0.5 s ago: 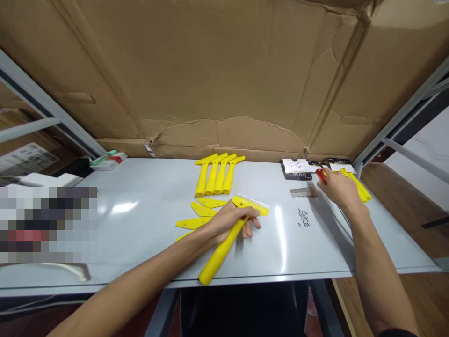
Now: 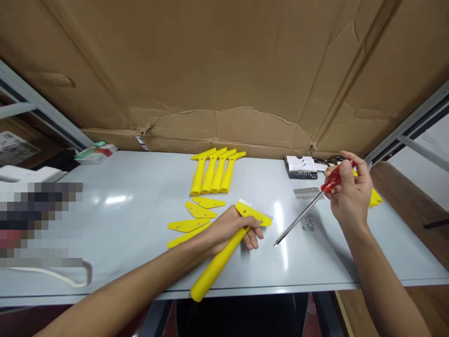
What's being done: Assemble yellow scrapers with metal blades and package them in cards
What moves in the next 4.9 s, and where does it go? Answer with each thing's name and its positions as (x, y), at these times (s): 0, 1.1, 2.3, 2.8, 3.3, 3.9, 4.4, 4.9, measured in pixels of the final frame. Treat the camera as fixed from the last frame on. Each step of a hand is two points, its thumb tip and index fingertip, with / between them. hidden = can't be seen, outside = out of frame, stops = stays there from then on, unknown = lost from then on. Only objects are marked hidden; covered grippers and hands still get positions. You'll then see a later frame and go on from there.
large red-handled screwdriver: (316, 199) (327, 197) (324, 195) (327, 197) (327, 198) (322, 203) (275, 199) (271, 181)
left hand: (263, 223)/(263, 235) (263, 221)/(264, 225) (267, 219)/(263, 226) (267, 218)/(261, 226) (262, 219)/(260, 229) (259, 217)/(257, 226) (256, 217)/(256, 224) (257, 216)/(256, 223)
right hand: (346, 160)/(343, 154) (340, 173)/(346, 161) (366, 171)/(370, 172) (376, 172)/(378, 172) (378, 176)/(381, 175) (355, 186)/(395, 168) (292, 169)/(296, 127) (300, 169)/(291, 108)

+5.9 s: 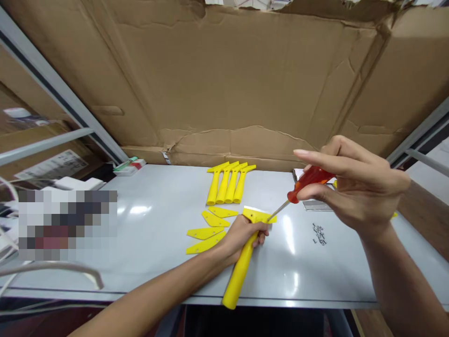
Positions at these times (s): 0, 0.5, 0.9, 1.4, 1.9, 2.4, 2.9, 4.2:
large red-handled screwdriver: (293, 196) (299, 195) (302, 198) (295, 199) (288, 195) (284, 202) (290, 196) (283, 200)
right hand: (298, 192)/(299, 154) (306, 191)/(307, 145) (307, 201)/(306, 152) (322, 182)/(305, 130) (312, 178)/(305, 135) (290, 184)/(280, 160) (322, 186)/(301, 167) (307, 200)/(298, 182)

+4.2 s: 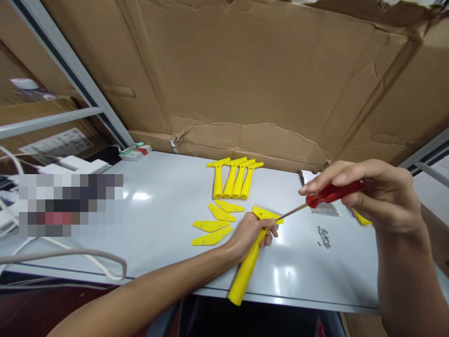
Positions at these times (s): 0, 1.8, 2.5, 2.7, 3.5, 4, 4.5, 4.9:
yellow scraper with metal blade: (254, 249) (259, 248) (258, 241) (256, 243) (252, 205) (256, 210) stops
large red-handled screwdriver: (314, 200) hidden (357, 262) (352, 264) (370, 232) (368, 271) (354, 254) (363, 216)
left hand: (277, 222)/(277, 234) (283, 219)/(282, 238) (288, 223)/(286, 239) (289, 223)/(284, 240) (268, 203)/(275, 203) (264, 211)/(289, 201) stops

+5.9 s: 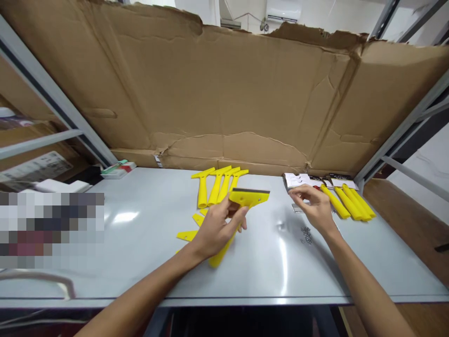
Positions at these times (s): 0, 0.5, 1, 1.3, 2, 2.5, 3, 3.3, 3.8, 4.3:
yellow scraper with metal blade: (233, 223) (244, 247) (244, 249) (243, 249) (240, 249) (243, 243) (233, 217) (237, 220) (239, 229) (238, 228)
left hand: (248, 208)/(250, 207) (267, 226)/(261, 225) (267, 228)/(261, 227) (269, 230)/(261, 229) (266, 223)/(258, 224) (263, 217)/(258, 223) (238, 206)/(244, 207) (251, 226)/(260, 219) (262, 238)/(264, 227) (261, 235)/(264, 223)
right hand: (294, 194)/(292, 193) (269, 219)/(262, 221) (273, 214)/(268, 216) (276, 216)/(269, 218) (268, 228)/(257, 223) (291, 206)/(280, 203) (304, 225)/(304, 227) (301, 223)/(301, 226) (273, 233)/(270, 233) (265, 238)/(264, 237)

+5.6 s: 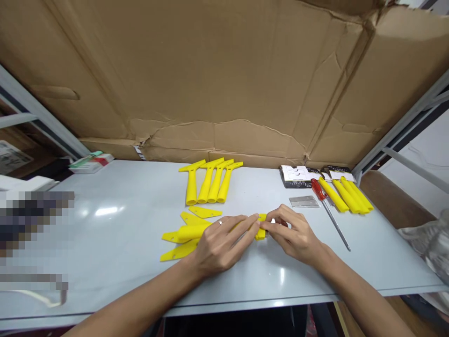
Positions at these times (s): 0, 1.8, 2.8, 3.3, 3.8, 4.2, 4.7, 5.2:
yellow scraper with metal blade: (228, 229) (231, 237) (234, 241) (234, 243) (232, 244) stops
small dark-handled screwdriver: hidden hidden hidden (303, 194) (278, 217) (279, 217) (277, 216) (274, 217)
left hand: (249, 233)/(261, 227) (250, 212)/(244, 213) (253, 217)/(246, 217) (256, 219)/(247, 222) stops
right hand: (271, 228)/(255, 226) (338, 187)/(337, 188) unknown

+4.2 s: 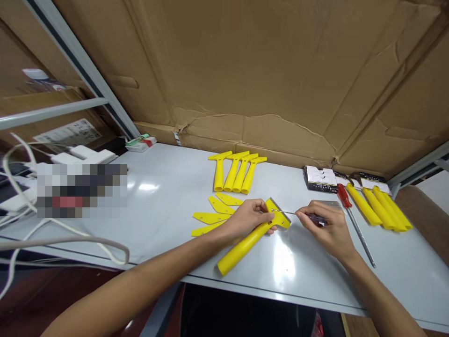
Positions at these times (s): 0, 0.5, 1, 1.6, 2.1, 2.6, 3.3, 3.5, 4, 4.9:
small dark-handled screwdriver: (304, 216) (302, 215) (300, 216) (275, 192) (280, 188) (281, 194) (277, 193) (274, 191) (282, 193) (285, 193)
right hand: (299, 214)/(299, 219) (299, 214)/(297, 219) (294, 215)/(298, 214) (270, 187)/(265, 178) (283, 186)/(266, 179) (281, 191)/(269, 185) (276, 192)/(262, 181) (279, 190)/(260, 178) (283, 189)/(279, 193) (305, 193)/(288, 197)

